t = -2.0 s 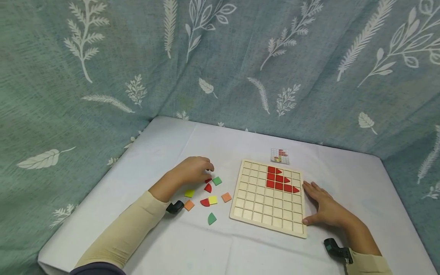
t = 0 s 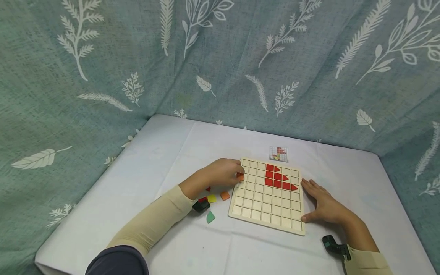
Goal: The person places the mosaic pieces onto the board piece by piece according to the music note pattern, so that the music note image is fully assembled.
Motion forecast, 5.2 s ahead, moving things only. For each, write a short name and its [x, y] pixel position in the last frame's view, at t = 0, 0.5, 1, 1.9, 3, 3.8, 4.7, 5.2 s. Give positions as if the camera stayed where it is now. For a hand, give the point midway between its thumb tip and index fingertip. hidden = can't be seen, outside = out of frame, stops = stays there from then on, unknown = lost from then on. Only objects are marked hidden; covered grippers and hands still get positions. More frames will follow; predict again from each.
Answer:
orange square tile: [241, 177] [259, 184] [270, 190] stops
left hand: [234, 178] [251, 187] [260, 191] [263, 192] [260, 191] [239, 177] [209, 181] [209, 178]

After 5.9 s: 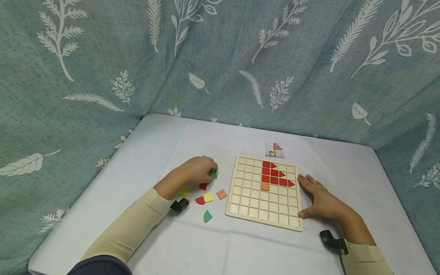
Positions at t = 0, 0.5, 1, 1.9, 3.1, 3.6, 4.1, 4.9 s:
green square tile: [214, 174] [222, 175] [231, 178] [256, 191] [265, 195] stops
left hand: [207, 175] [215, 175] [223, 179] [248, 191] [256, 196] [255, 195] [247, 193] [222, 189]

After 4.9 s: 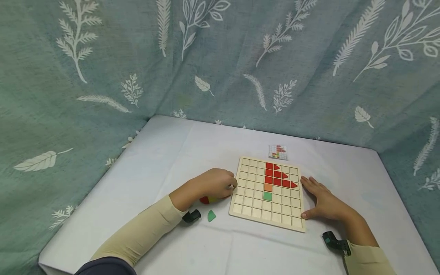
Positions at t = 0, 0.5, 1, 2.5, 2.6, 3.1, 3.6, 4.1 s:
orange square tile: hidden [225, 195] [228, 191] [268, 206] stops
left hand: [226, 189] [219, 195] [222, 190] [258, 207] [258, 207] [260, 209] [260, 209] [247, 203]

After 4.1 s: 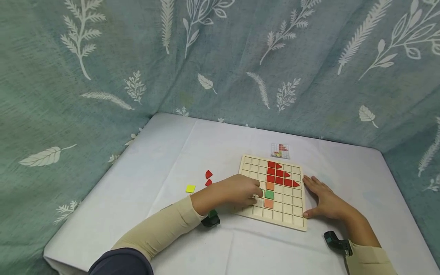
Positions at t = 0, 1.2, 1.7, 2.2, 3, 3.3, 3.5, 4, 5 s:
green quarter-circle tile: [212, 214] [212, 214] [211, 214] [217, 207] [213, 205] [220, 204] [229, 203] [252, 211] [266, 216]
left hand: [249, 201] [211, 202] [203, 214] [208, 210] [204, 206] [211, 205] [219, 205] [241, 212] [254, 216]

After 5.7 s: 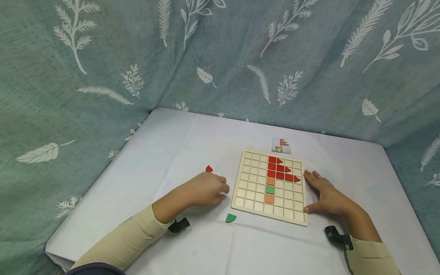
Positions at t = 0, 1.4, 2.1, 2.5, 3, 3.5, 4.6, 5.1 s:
red quarter-circle tile: hidden [240, 190] [264, 208] [268, 210] [269, 209] hidden [268, 207] [268, 207]
left hand: [215, 196] [228, 190] [253, 208] [256, 210] [259, 208] [261, 209] [251, 203] [220, 181]

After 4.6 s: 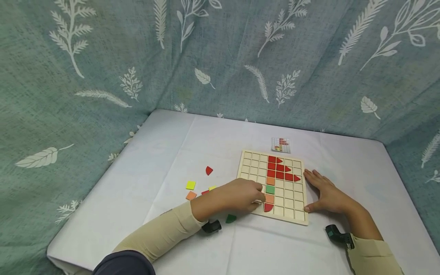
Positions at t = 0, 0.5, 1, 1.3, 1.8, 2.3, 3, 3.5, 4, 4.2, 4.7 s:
red quarter-circle tile: [209, 170] [209, 170] [209, 170] [211, 169] [213, 168] [229, 171] [258, 187] [261, 188] stops
left hand: [250, 203] [219, 181] [200, 170] [201, 168] [206, 170] [222, 173] [249, 188] [254, 192] [252, 191] stops

